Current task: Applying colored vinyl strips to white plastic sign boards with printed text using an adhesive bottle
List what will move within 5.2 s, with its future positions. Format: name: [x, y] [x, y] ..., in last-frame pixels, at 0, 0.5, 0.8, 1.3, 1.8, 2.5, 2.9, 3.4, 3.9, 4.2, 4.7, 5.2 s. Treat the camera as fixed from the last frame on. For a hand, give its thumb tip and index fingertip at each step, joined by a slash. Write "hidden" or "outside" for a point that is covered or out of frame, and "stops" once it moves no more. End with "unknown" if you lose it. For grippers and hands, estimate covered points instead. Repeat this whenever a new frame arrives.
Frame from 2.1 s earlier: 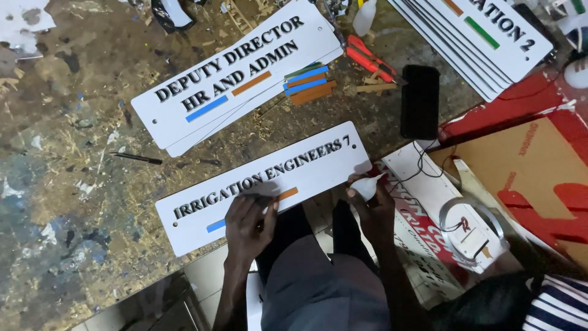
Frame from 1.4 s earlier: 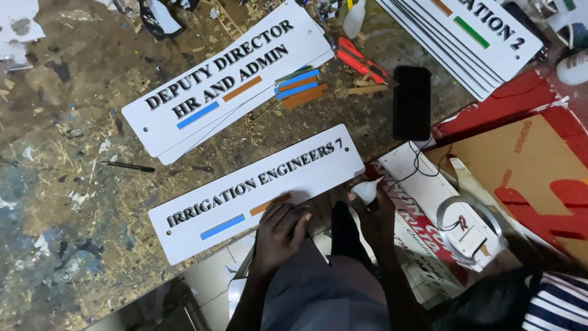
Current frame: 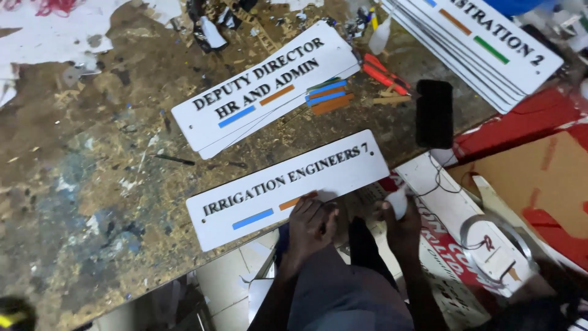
small white glue bottle: [397, 202] [354, 210] [370, 209] [369, 205] [365, 196] [361, 202] [375, 198] [369, 203] [365, 203] [366, 202] [364, 203] [363, 197]
right hand: [387, 203]/[386, 202] [343, 211]/[346, 202] [357, 210]/[361, 203] [356, 207]/[360, 200] [352, 197]/[356, 191] [346, 200]/[350, 192] [362, 194]/[363, 192] [359, 204]/[360, 193] [358, 203]/[358, 191] [357, 205]/[357, 191] [362, 207]/[358, 187] [361, 197]/[363, 172]

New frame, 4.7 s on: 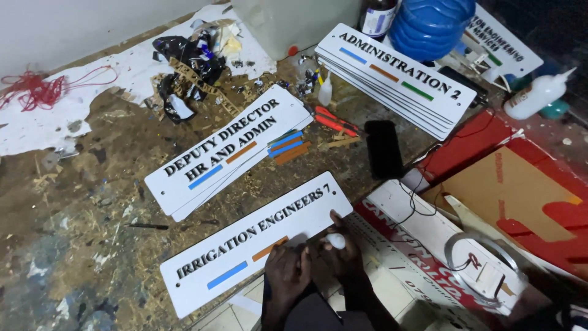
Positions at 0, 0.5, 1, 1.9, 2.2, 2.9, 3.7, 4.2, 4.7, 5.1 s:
small white glue bottle: [336, 241] [334, 235] [336, 235] [431, 209] [419, 179] [400, 132] [414, 109] [418, 110] [377, 130] [357, 137]
left hand: [304, 248]/[306, 250] [304, 246]/[304, 245] [305, 245]/[302, 261] [353, 223]/[356, 220] [389, 193]/[391, 190] [393, 141]/[395, 137] [368, 113]/[369, 107] [372, 125]/[367, 121] [352, 137]/[353, 129] [307, 149]/[305, 130]
right hand: [334, 245]/[329, 226] [331, 235]/[332, 211] [334, 238]/[332, 212] [429, 204]/[413, 202] [417, 173]/[407, 173] [392, 135]/[384, 130] [407, 109]/[405, 103] [410, 109]/[409, 100] [372, 139]/[374, 124] [353, 144]/[347, 138]

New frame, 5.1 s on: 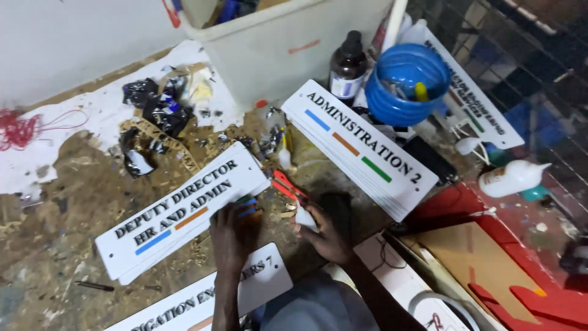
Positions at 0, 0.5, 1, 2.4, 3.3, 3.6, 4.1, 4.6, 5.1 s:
small white glue bottle: [304, 217] [298, 222] [300, 223] outside outside outside outside outside outside
vinyl strip with tan paper backing: hidden hidden [229, 204] outside outside outside outside outside outside
left hand: [252, 225]/[251, 206] [244, 213]/[241, 207] [239, 205]/[240, 207] outside outside outside outside outside outside
right hand: [297, 226]/[295, 215] [288, 231]/[289, 214] [289, 228]/[290, 215] outside outside outside outside outside outside

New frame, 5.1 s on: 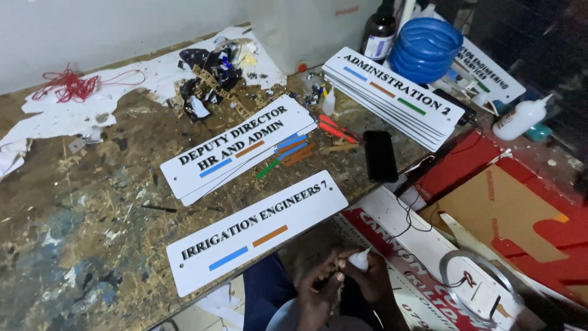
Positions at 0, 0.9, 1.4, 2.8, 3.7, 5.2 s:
small white glue bottle: [359, 260] [355, 254] [355, 256] [361, 236] [344, 165] [344, 165]
white ADMINISTRATION 2 sign: [390, 86] [390, 86] [390, 86] [390, 86] [390, 86] [398, 74]
vinyl strip with tan paper backing: [336, 271] [334, 267] [334, 265] [333, 249] [402, 159] [441, 92]
left hand: [342, 271]/[334, 254] [338, 264]/[331, 244] [337, 266]/[332, 247] [337, 245]/[330, 229] [406, 164]/[399, 152] [446, 94]/[440, 84]
right hand: [340, 262]/[339, 258] [337, 255]/[335, 250] [337, 256]/[335, 251] [355, 233]/[348, 234] [398, 142]/[402, 128] [449, 116]/[464, 89]

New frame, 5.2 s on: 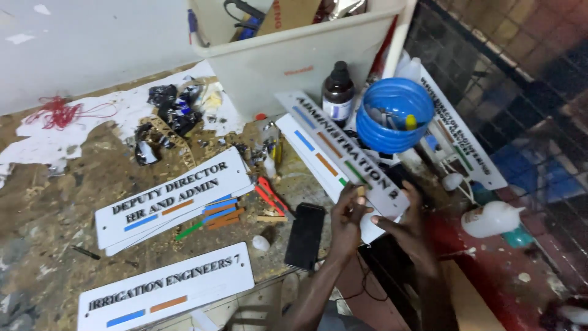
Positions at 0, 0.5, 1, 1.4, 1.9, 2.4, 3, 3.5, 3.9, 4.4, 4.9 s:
white ADMINISTRATION 2 sign: [342, 150] [365, 151] [377, 147] [339, 152] [275, 170] [310, 165] [336, 162] stops
vinyl strip with tan paper backing: [361, 195] [385, 214] [399, 220] [363, 232] [302, 236] [330, 226] [350, 214] [320, 234] [306, 228] [260, 225] [243, 286]
left hand: [363, 199]/[363, 184] [384, 218]/[388, 207] [397, 222]/[407, 214] [366, 225]/[373, 217] [302, 236]/[307, 228] [331, 227]/[334, 215] [351, 207]/[354, 195] [319, 227]/[322, 214] [306, 232]/[310, 215] [258, 232]/[270, 219] [239, 298]/[252, 278]
right hand: [375, 217]/[407, 184] [401, 244]/[435, 196] [408, 246]/[442, 200] [365, 246]/[402, 206] [321, 257]/[346, 214] [342, 251]/[370, 214] [362, 232]/[390, 199] [362, 231]/[401, 197] [314, 225]/[309, 224] [265, 225]/[260, 224] [249, 292]/[248, 287]

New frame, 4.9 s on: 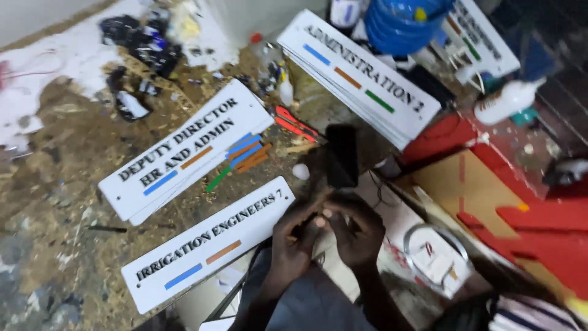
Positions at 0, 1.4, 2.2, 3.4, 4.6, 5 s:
vinyl strip with tan paper backing: [322, 207] [237, 285] [235, 270] [227, 282] [203, 248] [202, 251]
left hand: [323, 218]/[324, 199] [234, 291]/[237, 272] [225, 278]/[236, 255] [226, 287]/[237, 258] [194, 247]/[198, 228] [193, 250]/[197, 230]
right hand: [332, 210]/[327, 206] [247, 278]/[242, 277] [248, 263]/[244, 261] [233, 276]/[230, 271] [286, 271]/[288, 270] [317, 236]/[310, 233]

